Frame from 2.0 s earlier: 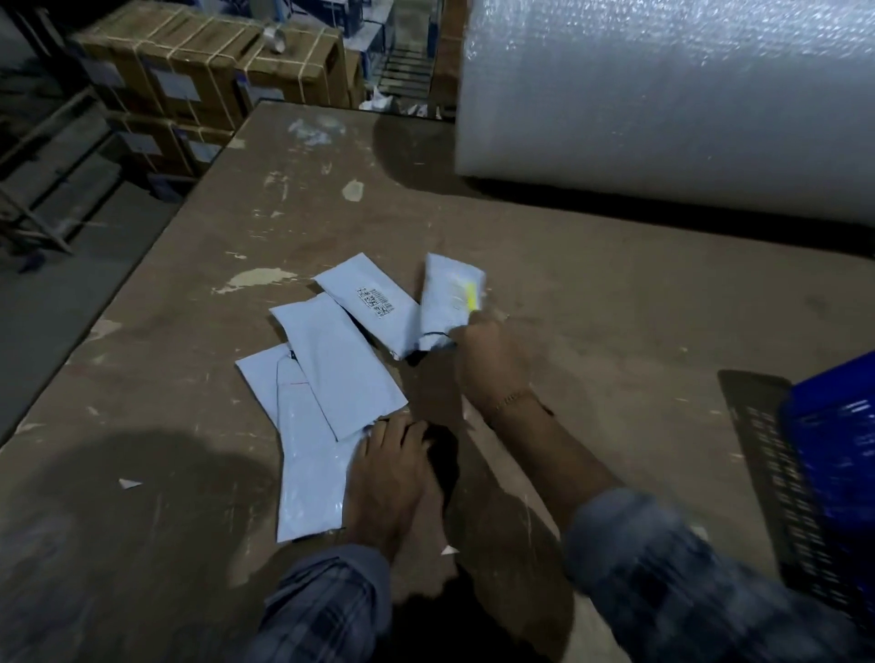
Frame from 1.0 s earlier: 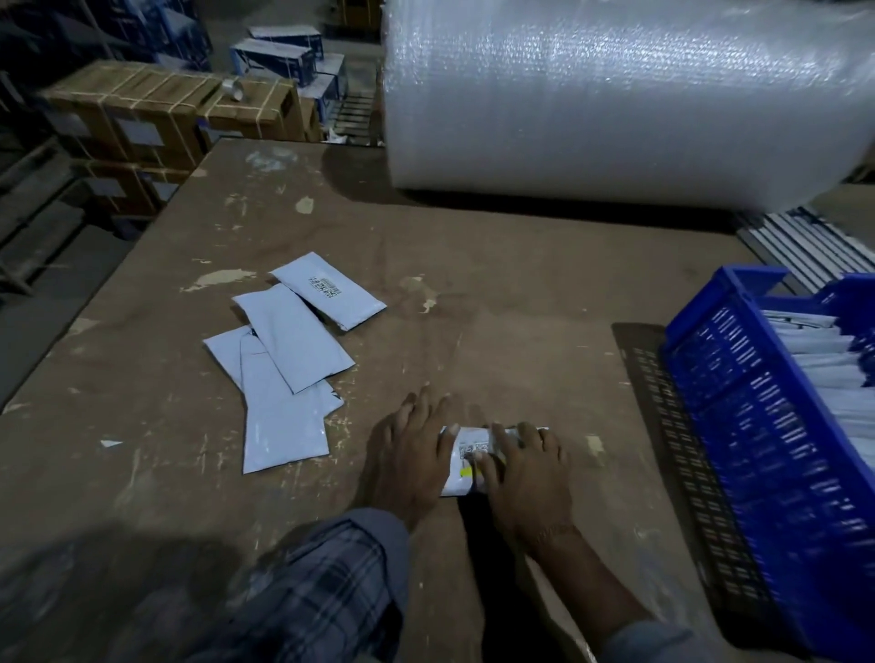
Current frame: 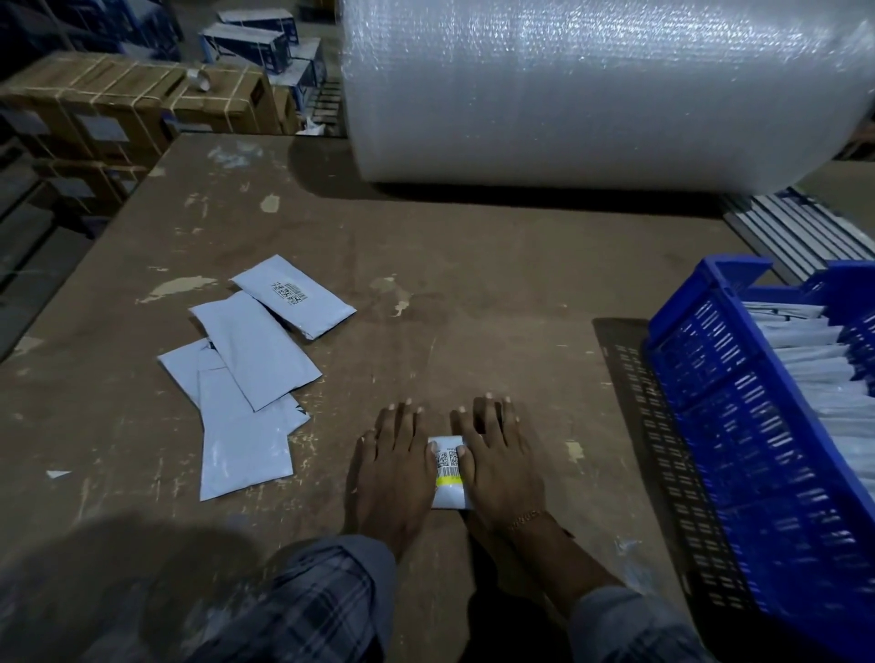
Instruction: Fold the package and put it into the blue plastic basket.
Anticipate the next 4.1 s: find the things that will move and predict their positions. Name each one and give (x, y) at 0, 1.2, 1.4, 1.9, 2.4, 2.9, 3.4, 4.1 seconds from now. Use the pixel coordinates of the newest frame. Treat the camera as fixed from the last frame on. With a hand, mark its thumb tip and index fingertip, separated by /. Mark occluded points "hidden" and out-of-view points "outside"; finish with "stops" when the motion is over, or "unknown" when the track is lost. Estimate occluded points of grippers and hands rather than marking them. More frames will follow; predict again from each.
left hand: (425, 446)/(411, 421) (425, 444)/(412, 408) (425, 447)/(414, 410) (426, 444)/(413, 409) (424, 437)/(409, 403) (422, 418)/(410, 392) (423, 447)/(413, 406) (428, 459)/(416, 421)
right hand: (467, 449)/(469, 415) (468, 459)/(472, 425) (469, 433)/(486, 411) (472, 428)/(487, 396) (472, 416)/(486, 387) (471, 400)/(487, 373) (472, 430)/(487, 396) (467, 434)/(477, 399)

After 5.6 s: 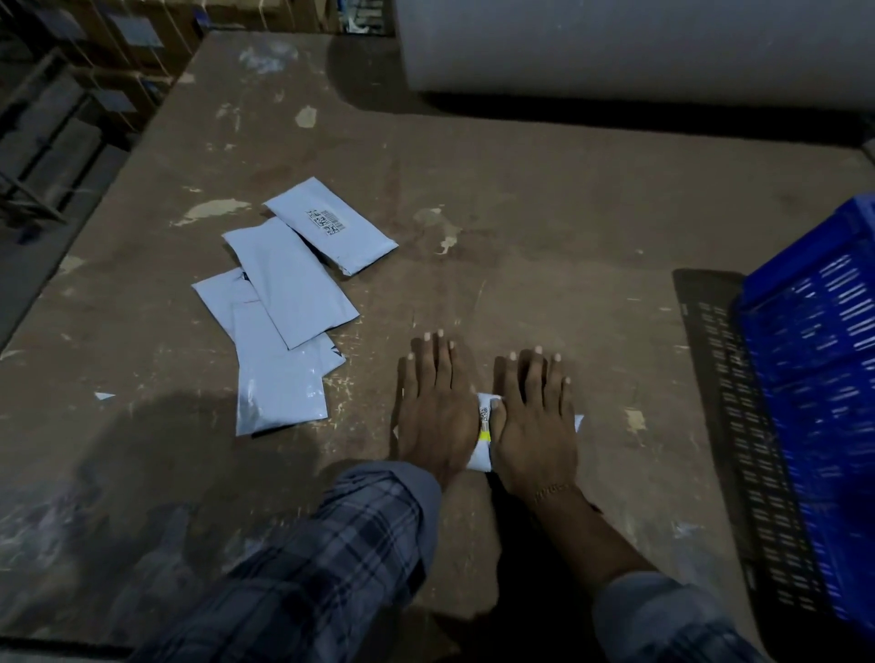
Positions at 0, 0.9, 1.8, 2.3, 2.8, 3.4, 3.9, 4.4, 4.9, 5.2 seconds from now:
white plastic mailer with yellow-marked label: (485, 431) (478, 429) (478, 429) (492, 430) (495, 435) (489, 417) (522, 449) (538, 455) outside outside
left hand: (468, 390)/(445, 350) (444, 377)/(415, 346) (454, 388)/(450, 358) (454, 429)/(459, 421) (452, 412)/(460, 407) (454, 395)/(446, 342) (520, 454)/(471, 385) (532, 461)/(492, 413) (852, 400)/outside outside
right hand: (507, 400)/(518, 359) (492, 398)/(538, 363) (498, 395)/(515, 356) (528, 432)/(530, 428) (538, 466)/(530, 439) (508, 397)/(529, 359) (558, 448)/(572, 432) (588, 459)/(588, 421) outside outside

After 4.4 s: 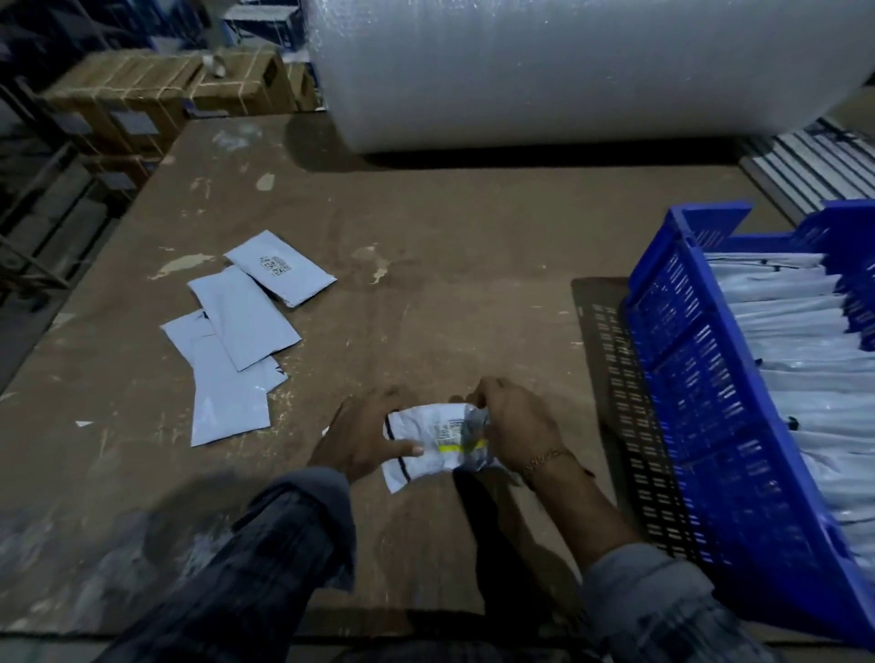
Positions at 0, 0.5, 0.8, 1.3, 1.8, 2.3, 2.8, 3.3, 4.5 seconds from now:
white plastic mailer with yellow-marked label: (440, 440) (649, 344) outside outside outside (853, 571) (840, 520) (852, 549) hidden
left hand: (429, 444)/(405, 410) (596, 353)/(608, 328) (825, 332)/(808, 305) (780, 371)/(774, 316) (761, 373)/(764, 313) (761, 373)/(767, 312) (775, 375)/(773, 312) (774, 376)/(776, 316) (327, 405)/(313, 395)
right hand: (483, 440)/(481, 408) (746, 359)/(728, 317) outside outside outside outside outside outside (468, 388)/(468, 377)

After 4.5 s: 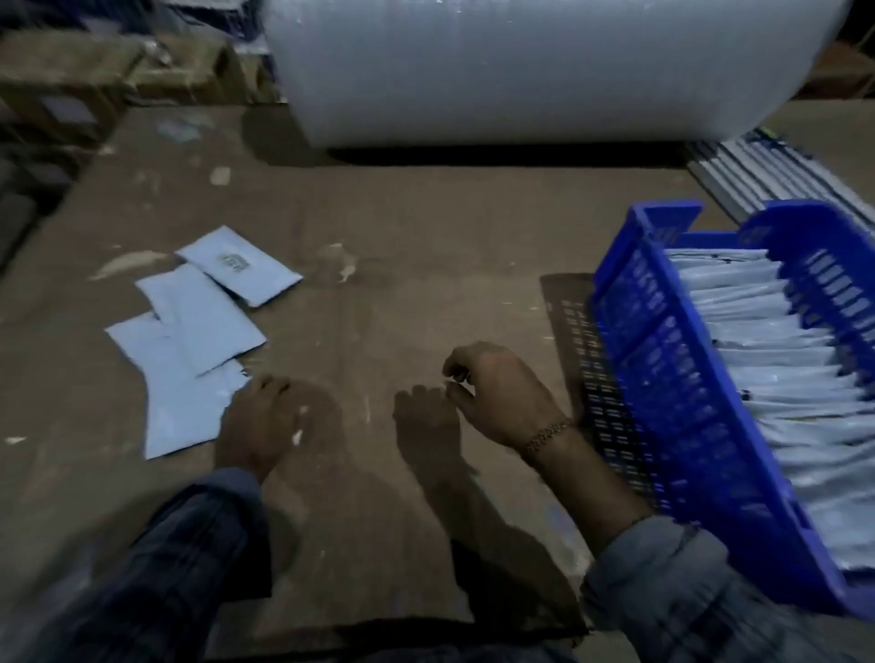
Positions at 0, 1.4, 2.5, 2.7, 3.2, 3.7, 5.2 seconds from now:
white plastic mailer with QR code: (239, 265) (370, 337) (398, 430) (400, 415) (394, 391) (395, 392) (398, 403)
left hand: (299, 408)/(283, 397) (254, 382)/(247, 342) (338, 401)/(345, 372) (340, 401)/(345, 372) (336, 401)/(338, 372) (335, 395)/(329, 362) (333, 395)/(330, 364)
right hand: (449, 384)/(448, 373) (366, 324)/(366, 318) (378, 393)/(381, 363) (377, 394)/(379, 366) (375, 396)/(379, 368) (371, 403)/(374, 376) (370, 422)/(382, 382)

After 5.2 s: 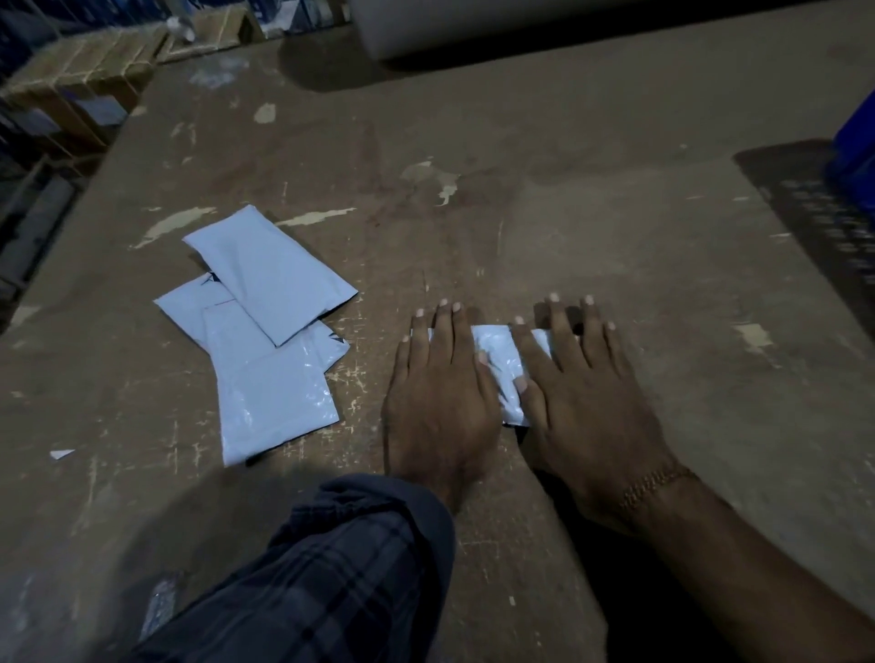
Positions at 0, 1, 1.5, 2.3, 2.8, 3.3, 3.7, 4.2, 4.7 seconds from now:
white plastic mailer with QR code: (502, 373) (511, 390) (631, 402) hidden hidden hidden outside outside outside
left hand: (468, 353)/(450, 312) (488, 418)/(485, 364) (534, 395)/(539, 388) outside outside outside outside outside outside
right hand: (532, 388)/(534, 328) (542, 397)/(538, 353) (730, 446)/(700, 382) unknown

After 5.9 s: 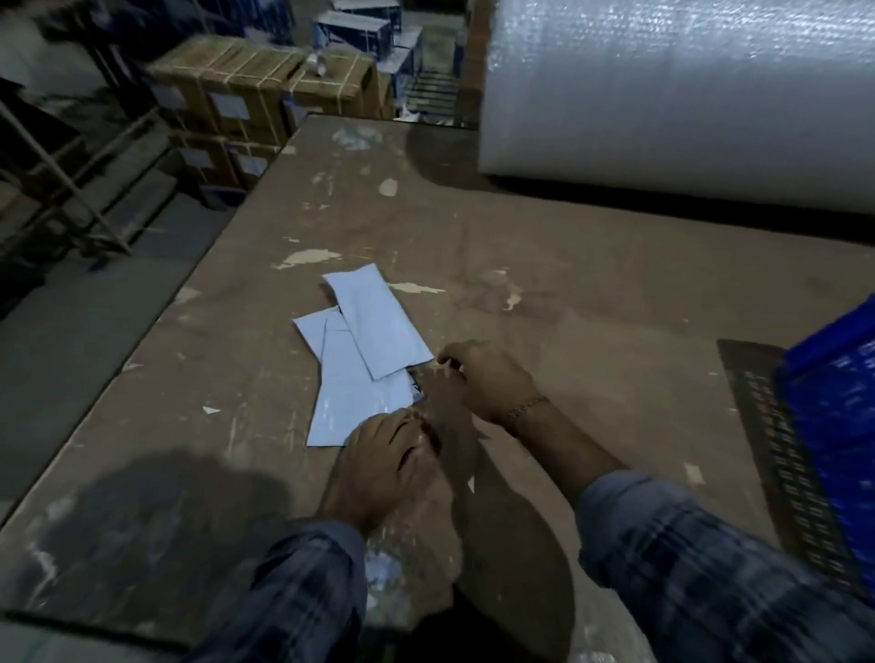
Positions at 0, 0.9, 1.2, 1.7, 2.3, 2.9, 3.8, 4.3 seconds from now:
white plastic mailer with yellow-marked label: (377, 320) (472, 338) (532, 431) (528, 455) (523, 454) (523, 453) (526, 466) (525, 465)
left hand: (419, 447)/(418, 422) (411, 445)/(413, 422) (439, 439)/(435, 413) (514, 442)/(515, 411) (515, 445)/(513, 405) (509, 428)/(500, 394) (519, 463)/(524, 434) (517, 458)/(504, 422)
right hand: (454, 374)/(445, 363) (533, 352)/(533, 358) (618, 445)/(615, 450) (551, 449)/(555, 417) (548, 440)/(544, 409) (549, 452)/(556, 421) (557, 468)/(555, 430) (554, 492)/(556, 456)

